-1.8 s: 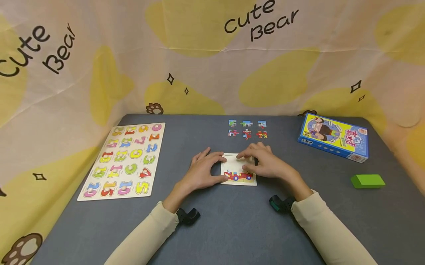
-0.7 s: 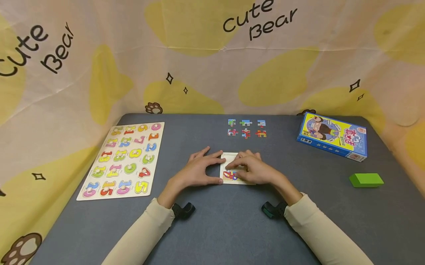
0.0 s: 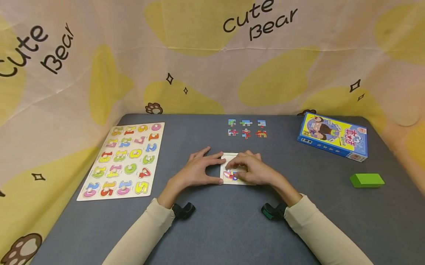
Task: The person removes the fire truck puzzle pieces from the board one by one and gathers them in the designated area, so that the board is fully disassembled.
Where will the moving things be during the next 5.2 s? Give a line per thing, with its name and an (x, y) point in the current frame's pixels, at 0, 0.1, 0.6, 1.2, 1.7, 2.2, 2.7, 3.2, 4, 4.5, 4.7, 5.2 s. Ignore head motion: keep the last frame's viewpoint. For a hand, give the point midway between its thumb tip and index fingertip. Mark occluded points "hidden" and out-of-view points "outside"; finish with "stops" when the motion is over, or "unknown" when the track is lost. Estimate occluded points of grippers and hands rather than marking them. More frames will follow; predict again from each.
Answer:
puzzle piece with red and white stripes: (227, 175) (227, 175) (228, 174) (229, 174) (235, 161) (234, 148) (232, 146) stops
right hand: (229, 173) (229, 173) (227, 177) (228, 175) (233, 163) (234, 149) (230, 147) (232, 147) (238, 146) (241, 159) (239, 167) (238, 176)

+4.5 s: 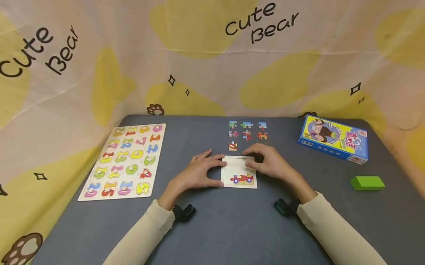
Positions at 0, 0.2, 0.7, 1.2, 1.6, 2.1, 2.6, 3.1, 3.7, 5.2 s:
red puzzle piece with blue wheel: (238, 179) (238, 179) (238, 179) (238, 179) (238, 179) (238, 179) (238, 179) (238, 179) (242, 172) (249, 149)
right hand: (242, 160) (240, 169) (239, 177) (238, 178) (238, 178) (238, 179) (236, 181) (235, 181) (239, 173) (250, 150)

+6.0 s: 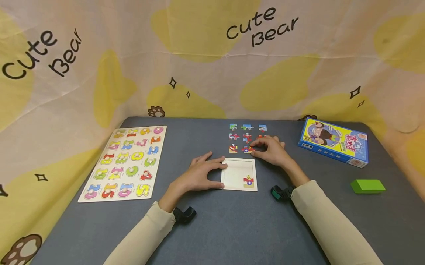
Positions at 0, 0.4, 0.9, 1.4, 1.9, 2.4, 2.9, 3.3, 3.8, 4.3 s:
red and yellow puzzle piece with wheel: (248, 182) (248, 182) (248, 182) (249, 182) (248, 182) (249, 181) (249, 182) (250, 178) (262, 162) (264, 153)
right hand: (249, 150) (250, 152) (247, 168) (245, 181) (245, 183) (244, 184) (244, 184) (246, 180) (258, 163) (260, 153)

